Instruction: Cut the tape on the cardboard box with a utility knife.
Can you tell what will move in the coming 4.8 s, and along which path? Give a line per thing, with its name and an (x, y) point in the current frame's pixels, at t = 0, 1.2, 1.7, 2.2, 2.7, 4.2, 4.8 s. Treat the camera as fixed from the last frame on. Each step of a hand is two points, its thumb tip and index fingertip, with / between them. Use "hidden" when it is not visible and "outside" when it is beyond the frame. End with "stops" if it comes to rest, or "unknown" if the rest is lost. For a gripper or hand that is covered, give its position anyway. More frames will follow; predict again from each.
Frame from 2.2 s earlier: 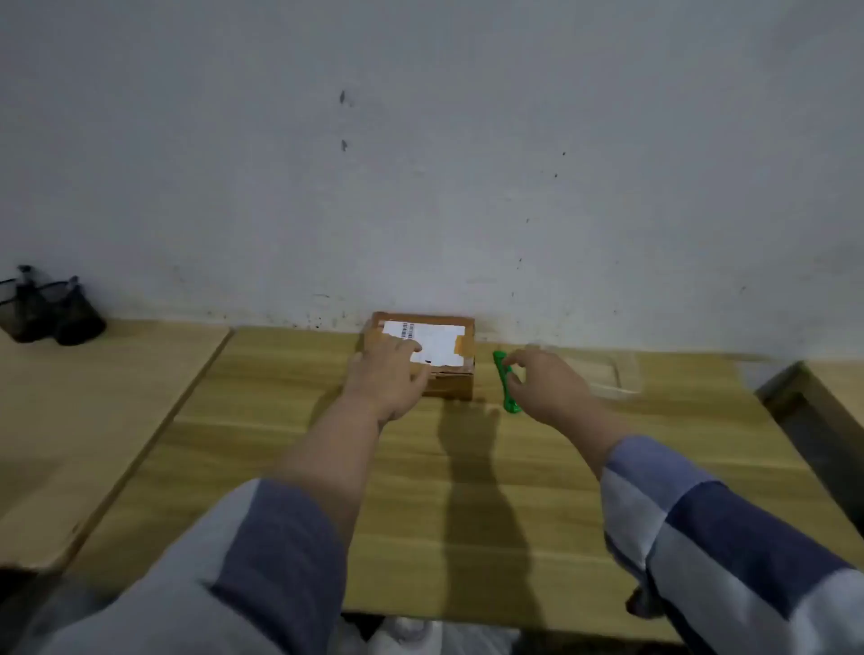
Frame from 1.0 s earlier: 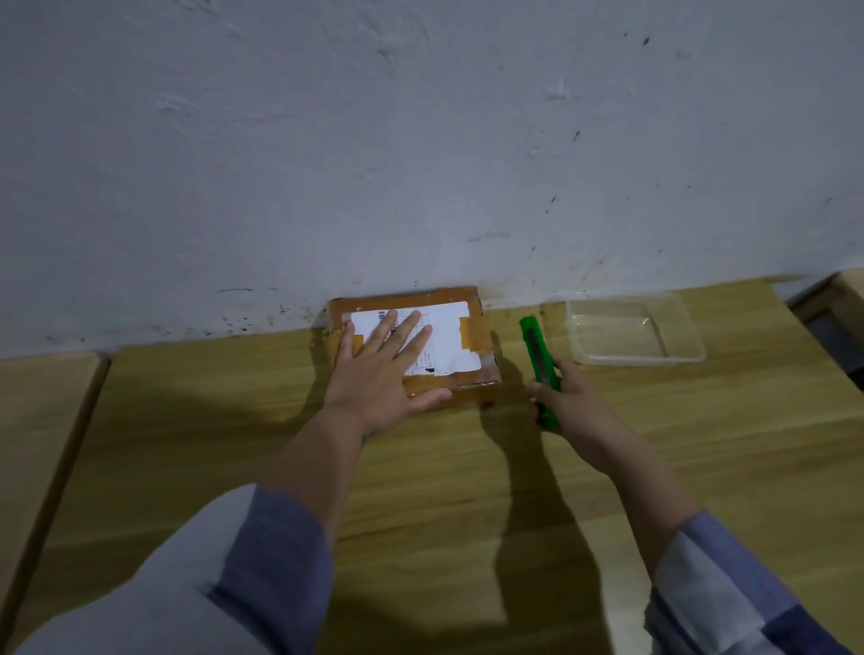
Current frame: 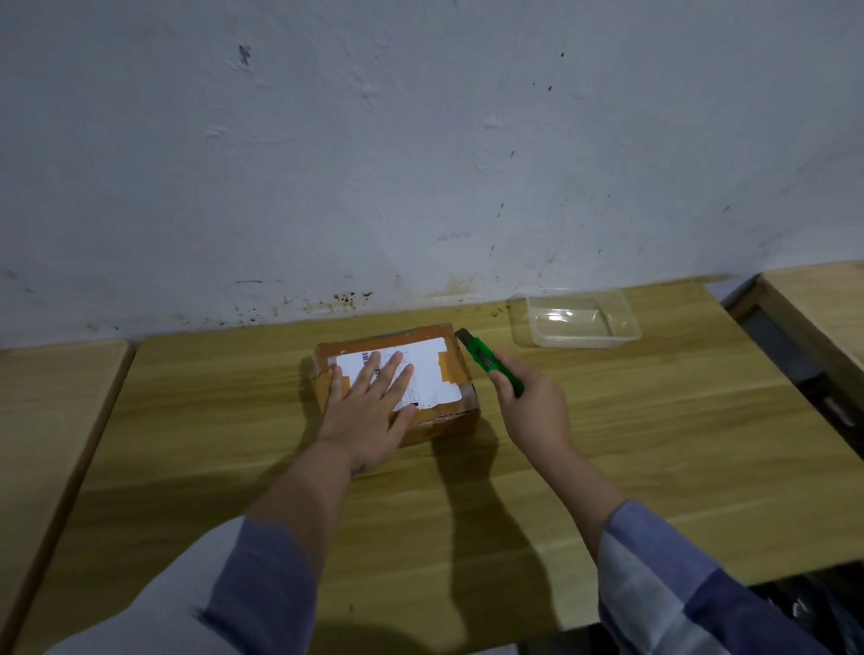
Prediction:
brown cardboard box with white label: (397, 384) (392, 383) (396, 383) (395, 386) (403, 394) (428, 385) (427, 386)
green utility knife: (494, 366) (467, 368) (478, 394) (486, 416) (504, 395) (484, 347) (478, 343)
left hand: (416, 400)/(411, 357) (414, 398)/(409, 355) (414, 397)/(408, 355) (417, 399)/(409, 355) (434, 408)/(415, 366) (453, 376)/(433, 335) (454, 376)/(434, 337)
right hand: (495, 371)/(497, 346) (472, 392)/(465, 351) (502, 426)/(480, 367) (517, 457)/(495, 390) (484, 408)/(517, 363) (487, 358)/(488, 324) (487, 358)/(485, 319)

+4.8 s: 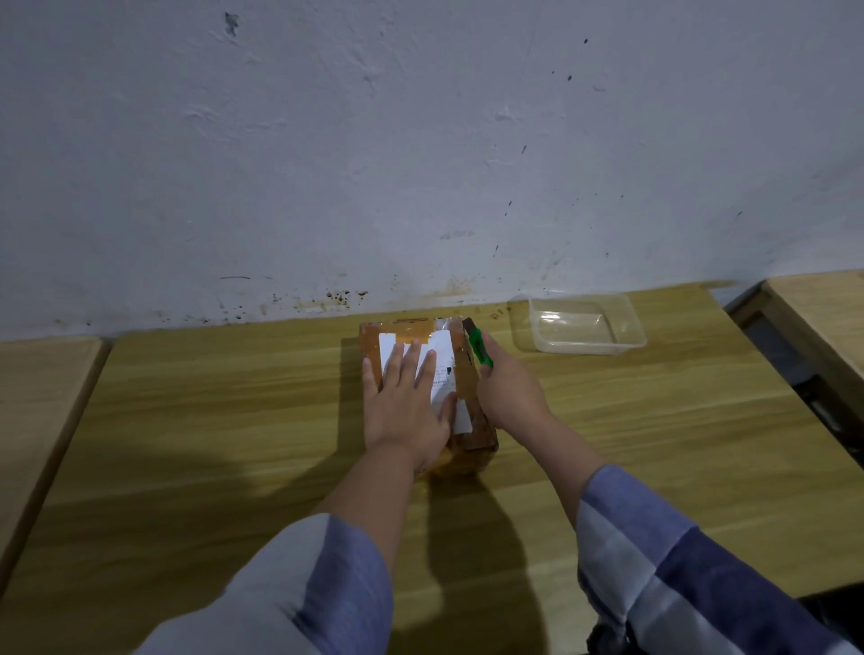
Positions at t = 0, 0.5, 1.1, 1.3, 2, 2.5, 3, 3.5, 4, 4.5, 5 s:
brown cardboard box with white label: (425, 394) (425, 395) (424, 394) (422, 395) (422, 396) (422, 395) (424, 398) (429, 423) (421, 405) stops
green utility knife: (481, 350) (465, 339) (473, 374) (469, 364) (483, 401) (493, 418) (551, 470) (531, 411) (541, 402) (532, 401) (511, 409)
left hand: (454, 386)/(433, 342) (453, 392)/(430, 343) (449, 390)/(429, 344) (450, 388)/(426, 345) (450, 387)/(423, 346) (450, 388)/(421, 347) (448, 392)/(415, 353) (480, 438)/(462, 387) (492, 406)/(473, 359) (493, 400)/(470, 355) (488, 399)/(469, 356)
right hand: (490, 367)/(488, 324) (467, 379)/(477, 323) (474, 406)/(481, 352) (468, 399)/(478, 350) (489, 434)/(490, 372) (511, 465)/(498, 400) (548, 493)/(550, 425) (509, 431)/(545, 379) (542, 405)/(544, 366) (534, 414)/(534, 374) (516, 446)/(522, 386)

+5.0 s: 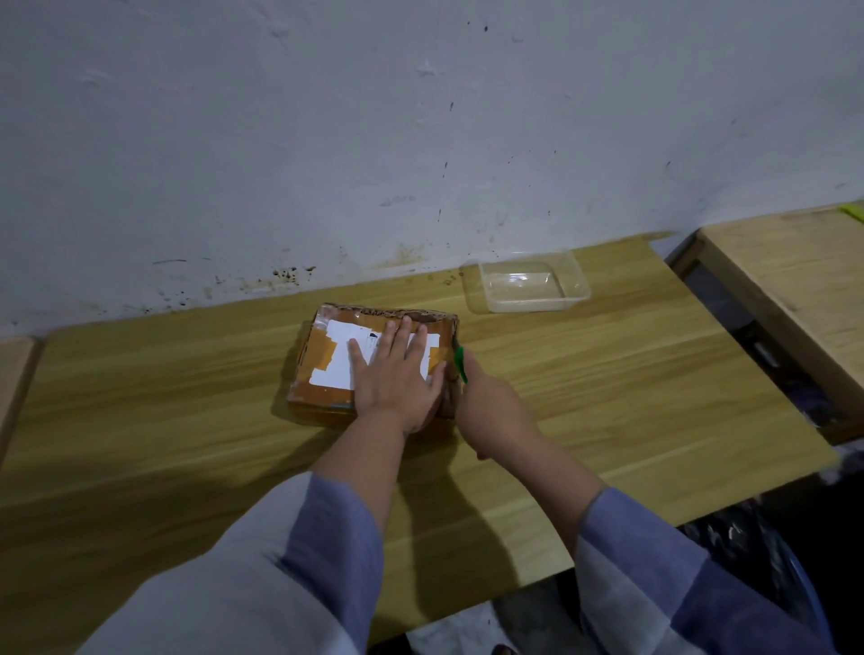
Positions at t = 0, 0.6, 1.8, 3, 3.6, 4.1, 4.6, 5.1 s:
brown cardboard box with white label: (375, 363) (377, 367) (379, 373) (380, 380) stops
green utility knife: (460, 362) (461, 367) (463, 370) (524, 404) (466, 351) (457, 360) (470, 397) (522, 401)
right hand: (467, 394)/(470, 340) (475, 413)/(471, 351) (479, 416)/(471, 352) (537, 426)/(525, 376) (473, 377)/(473, 332) (469, 398)/(469, 342) (500, 455)/(485, 381) (531, 413)/(537, 394)

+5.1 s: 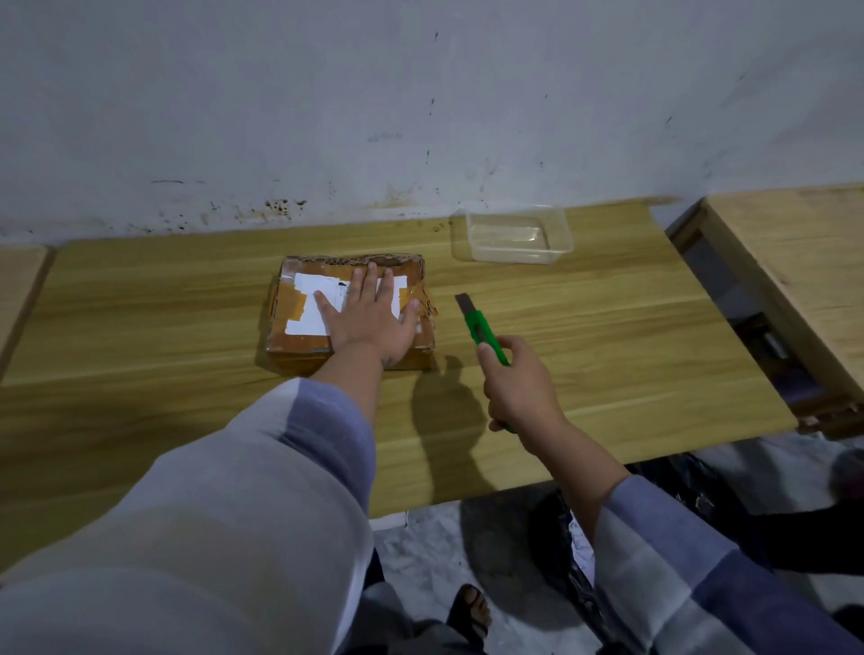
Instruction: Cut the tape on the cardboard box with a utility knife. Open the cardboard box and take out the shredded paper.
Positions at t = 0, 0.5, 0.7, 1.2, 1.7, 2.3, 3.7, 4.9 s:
brown cardboard box with white label: (350, 311) (328, 321) (309, 314) (315, 311) (318, 312) (320, 318) (295, 299) (296, 306)
green utility knife: (487, 342) (476, 334) (460, 310) (432, 261) (433, 271) stops
left hand: (416, 298)/(387, 267) (395, 309)/(369, 274) (377, 304)/(356, 268) (375, 299)/(356, 263) (376, 311)/(363, 267) (336, 339)/(315, 306) (303, 337)/(268, 290) (240, 328)/(190, 289)
right hand: (481, 341)/(494, 328) (464, 347)/(471, 317) (454, 312)/(461, 294) (435, 273)/(447, 255) (386, 266)/(384, 268) (368, 351)/(375, 336) (315, 306)/(316, 309) (249, 278)/(233, 270)

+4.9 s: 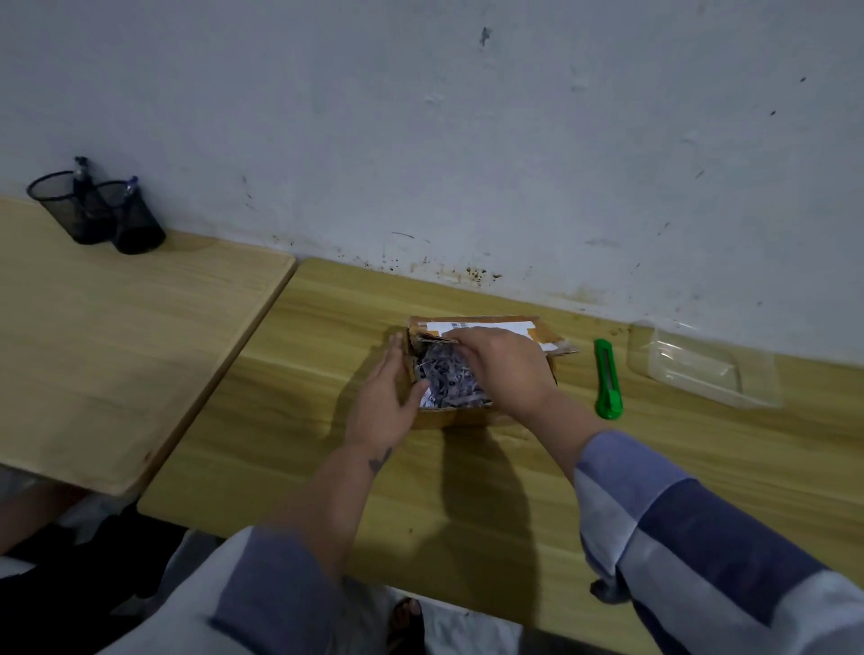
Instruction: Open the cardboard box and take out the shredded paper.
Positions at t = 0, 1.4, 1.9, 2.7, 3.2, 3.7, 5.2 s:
bunch of white shredded paper: (452, 377) (452, 377) (468, 380) (467, 382) (571, 347) (736, 498) (735, 489)
left hand: (428, 377)/(400, 331) (435, 308)/(434, 294) (462, 410)/(471, 329) (458, 388)/(478, 342) (552, 367)/(568, 295) (703, 511)/(728, 448) (466, 402)/(429, 325)
right hand: (459, 341)/(444, 329) (521, 325)/(539, 321) (469, 415)/(490, 342) (451, 396)/(479, 339) (561, 379)/(587, 300) (750, 535)/(748, 452) (511, 394)/(487, 374)

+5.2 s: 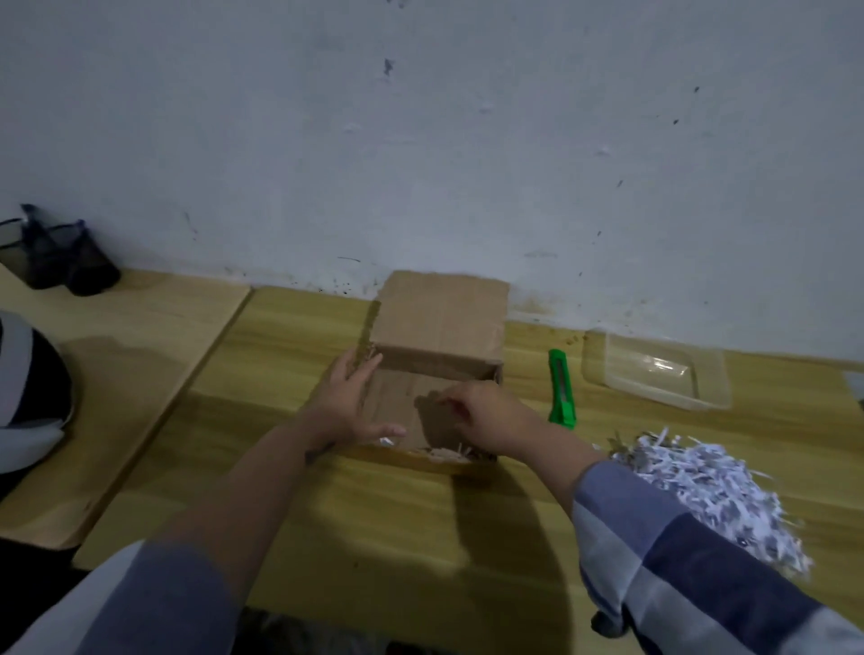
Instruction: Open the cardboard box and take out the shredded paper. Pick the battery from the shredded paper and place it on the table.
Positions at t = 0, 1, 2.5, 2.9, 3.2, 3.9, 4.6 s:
brown cardboard box with white label: (425, 398) (433, 420) (424, 419) (429, 413) (444, 408) (450, 410) (450, 410)
bunch of white shredded paper: (707, 494) (707, 494) (707, 494) (707, 494) (707, 494) (682, 514) (699, 516)
small pinch of white paper scraps: (386, 440) (386, 440) (422, 409) (484, 397) (574, 419) hidden hidden
left hand: (409, 433)/(378, 353) (393, 490)/(352, 374) (391, 487)/(351, 372) (397, 454)/(362, 371) (444, 395)/(399, 348) (699, 516)/(700, 476) (740, 531)/(738, 485)
right hand: (460, 419)/(437, 400) (406, 444)/(384, 419) (425, 418)/(424, 413) (486, 406)/(488, 403) (574, 426)/(578, 428) (723, 515)/(718, 489) (762, 503)/(751, 474)

